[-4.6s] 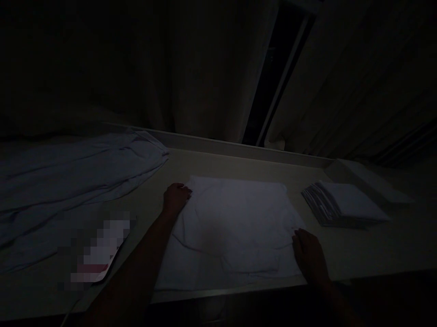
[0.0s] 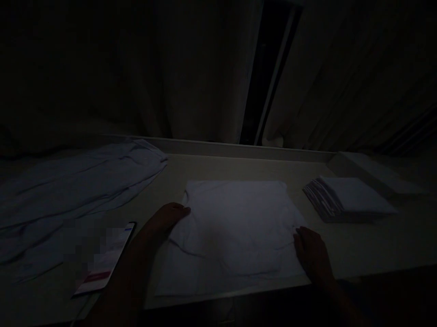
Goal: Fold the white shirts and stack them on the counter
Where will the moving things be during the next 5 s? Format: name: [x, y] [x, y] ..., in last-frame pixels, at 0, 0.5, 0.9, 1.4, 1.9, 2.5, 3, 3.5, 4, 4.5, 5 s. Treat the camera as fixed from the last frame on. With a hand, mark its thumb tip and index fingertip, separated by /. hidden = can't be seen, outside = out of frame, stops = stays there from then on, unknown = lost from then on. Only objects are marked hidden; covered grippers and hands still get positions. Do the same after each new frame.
left hand: [192, 208]/[186, 212] [185, 224]/[178, 221] unknown

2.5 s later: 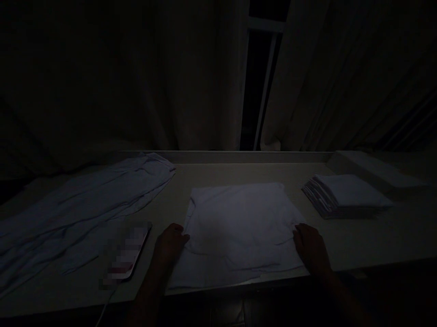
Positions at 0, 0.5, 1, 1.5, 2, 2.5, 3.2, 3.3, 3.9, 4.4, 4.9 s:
white shirt: [239, 232] [242, 232] [242, 233] [238, 237] [236, 238] [234, 239] [235, 237] [235, 238] [235, 238] [240, 234] [240, 234]
left hand: [188, 234]/[183, 232] [214, 224]/[210, 210] [214, 224]/[208, 210] [214, 225]/[207, 211] [213, 225]/[205, 212] [213, 225]/[205, 211] [211, 222]/[198, 211] [212, 222]/[199, 211] [215, 233]/[200, 213] [213, 230]/[199, 212] [204, 230]/[200, 217]

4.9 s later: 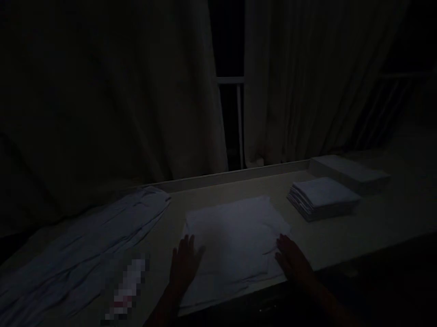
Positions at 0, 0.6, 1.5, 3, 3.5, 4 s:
white shirt: [234, 249] [239, 244] [242, 239] stops
left hand: [200, 251]/[196, 239] [193, 255]/[202, 242] [229, 238]/[226, 226] [282, 237]/[281, 226] [286, 241]/[283, 228] [284, 239]/[279, 225]
right hand: [281, 255]/[277, 240] [298, 230]/[296, 224] [292, 227]/[292, 224] unknown

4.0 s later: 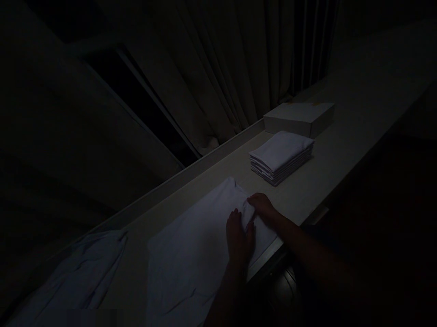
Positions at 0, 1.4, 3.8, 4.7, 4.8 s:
left hand: [251, 225]/[241, 212] [252, 228]/[247, 220] stops
right hand: [248, 201]/[247, 204] [227, 180]/[230, 182] [229, 179]/[233, 178] [233, 176]/[236, 176] [232, 173]/[232, 172]

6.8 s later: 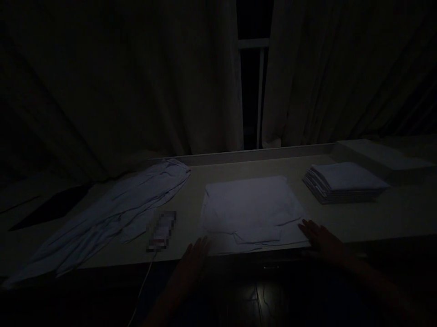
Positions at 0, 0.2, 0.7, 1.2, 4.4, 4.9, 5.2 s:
white shirt: [250, 213] [250, 213] [253, 218] [250, 226] [246, 201] [245, 209] [247, 211]
left hand: [200, 267]/[212, 244] [202, 269]/[214, 247] [195, 270]/[206, 249] [193, 267]/[203, 255] [212, 197]/[208, 200] unknown
right hand: [307, 249]/[300, 225] [317, 253]/[304, 231] [327, 249]/[314, 234] [329, 248]/[318, 240] [288, 187]/[291, 186] [291, 192]/[292, 193] [292, 193]/[293, 196]

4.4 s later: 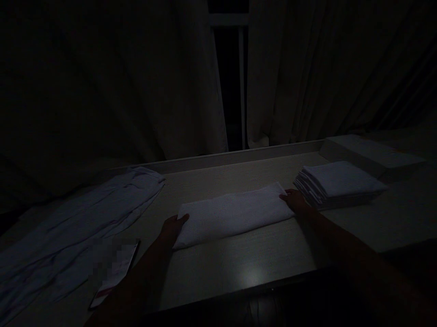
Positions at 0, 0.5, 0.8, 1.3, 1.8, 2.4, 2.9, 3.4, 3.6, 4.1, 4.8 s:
white shirt: [234, 215] [232, 225] [234, 228] [237, 230] [236, 225] [236, 230] [238, 233] stops
right hand: [281, 196]/[283, 193] [284, 201]/[285, 202] [286, 203]/[287, 206] [253, 224]/[250, 214] [244, 213]/[243, 202] [251, 211]/[251, 200] unknown

